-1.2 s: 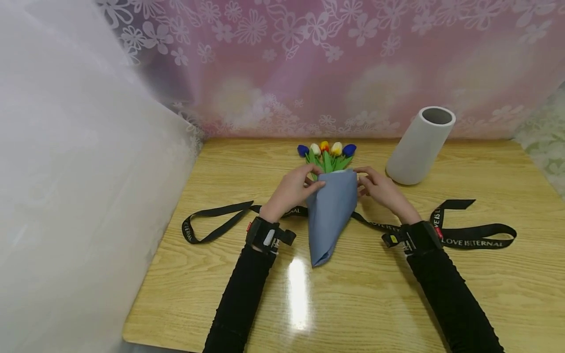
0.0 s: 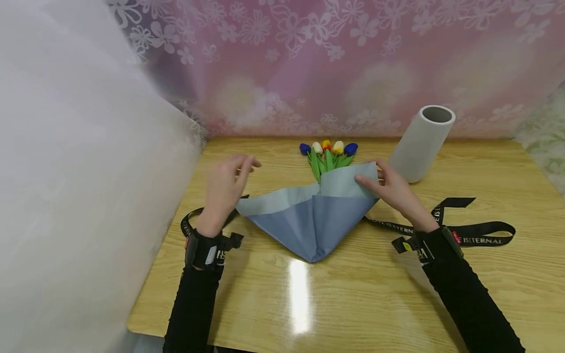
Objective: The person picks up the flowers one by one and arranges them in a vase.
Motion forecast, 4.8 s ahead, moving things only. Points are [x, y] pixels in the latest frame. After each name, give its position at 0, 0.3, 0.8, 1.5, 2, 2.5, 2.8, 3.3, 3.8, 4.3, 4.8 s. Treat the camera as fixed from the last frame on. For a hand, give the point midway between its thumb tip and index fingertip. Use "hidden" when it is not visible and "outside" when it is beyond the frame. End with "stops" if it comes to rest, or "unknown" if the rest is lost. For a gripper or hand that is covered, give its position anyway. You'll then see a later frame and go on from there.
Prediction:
blue wrapping paper: [318, 216] [326, 217] [333, 223] [332, 226] [326, 224] [325, 213] [325, 206] [325, 206] [328, 218] [323, 247] [321, 245]
left hand: [274, 172] [309, 220] [307, 233] [314, 228] [301, 239] [299, 227] [300, 220] [289, 197] [277, 243] [289, 232] [291, 226]
right hand: [364, 171] [386, 176] [414, 236] [359, 229] [363, 243] [369, 228] [367, 219] [369, 195] [381, 264] [368, 244] [359, 236]

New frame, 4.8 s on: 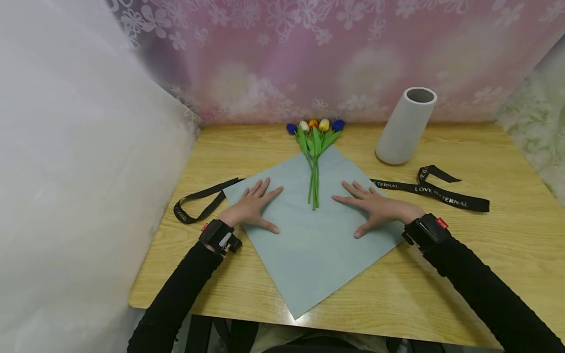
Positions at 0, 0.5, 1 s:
right hand: [348, 216] [381, 224] unknown

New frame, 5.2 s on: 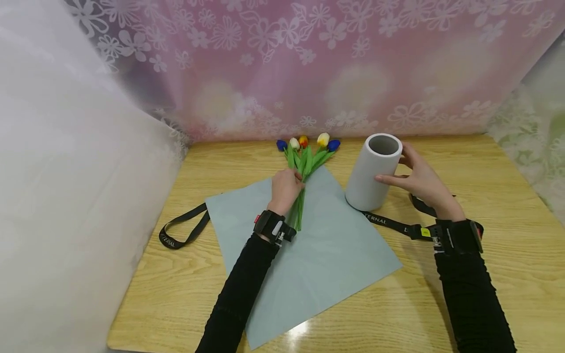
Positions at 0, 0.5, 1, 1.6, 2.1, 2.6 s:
pale yellow tulip: [311, 165] [315, 162] [325, 151] [345, 129] [359, 78] hidden
left hand: [307, 182] [313, 175] [322, 168] [341, 152] [359, 102] unknown

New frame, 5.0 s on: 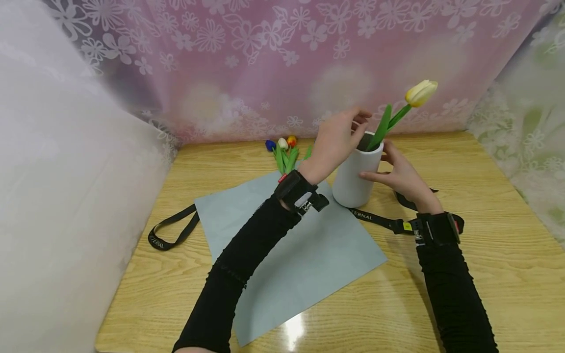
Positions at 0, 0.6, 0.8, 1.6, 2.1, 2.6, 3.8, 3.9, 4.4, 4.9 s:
white tulip: [286, 160] [286, 160] [286, 160] [286, 160] [286, 161] [287, 165] [293, 160] [294, 156] [292, 136] [309, 95]
left hand: [372, 121] [311, 129] [301, 141] [293, 176] [294, 177] [293, 171] [299, 162] [298, 159] [296, 144] [312, 111]

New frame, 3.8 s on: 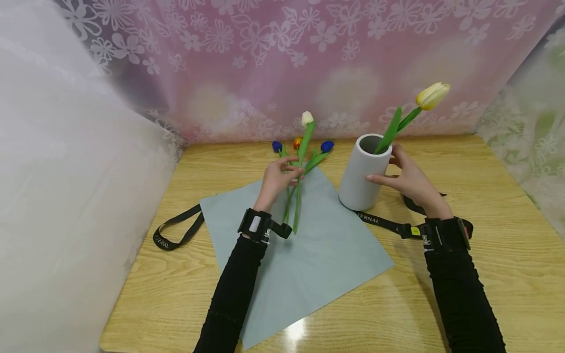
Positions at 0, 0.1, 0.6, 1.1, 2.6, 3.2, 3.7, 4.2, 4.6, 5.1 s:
white tulip: [300, 162] [301, 158] [299, 137] [318, 96] [400, 90] [393, 109] [394, 115] stops
left hand: [305, 163] [305, 161] [304, 145] [321, 113] [385, 117] [383, 136] [380, 136] [354, 120] [330, 130] [308, 158]

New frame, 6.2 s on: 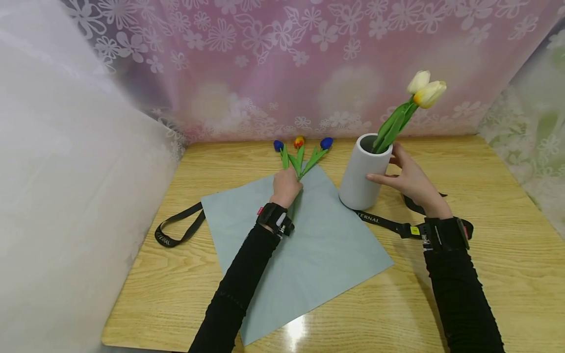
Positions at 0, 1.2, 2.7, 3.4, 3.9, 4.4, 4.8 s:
orange tulip: [298, 166] [301, 168] [317, 110] [351, 54] [370, 39] [376, 76] [368, 94]
left hand: [300, 184] [305, 175] [321, 138] [351, 84] [371, 76] [374, 111] [373, 128]

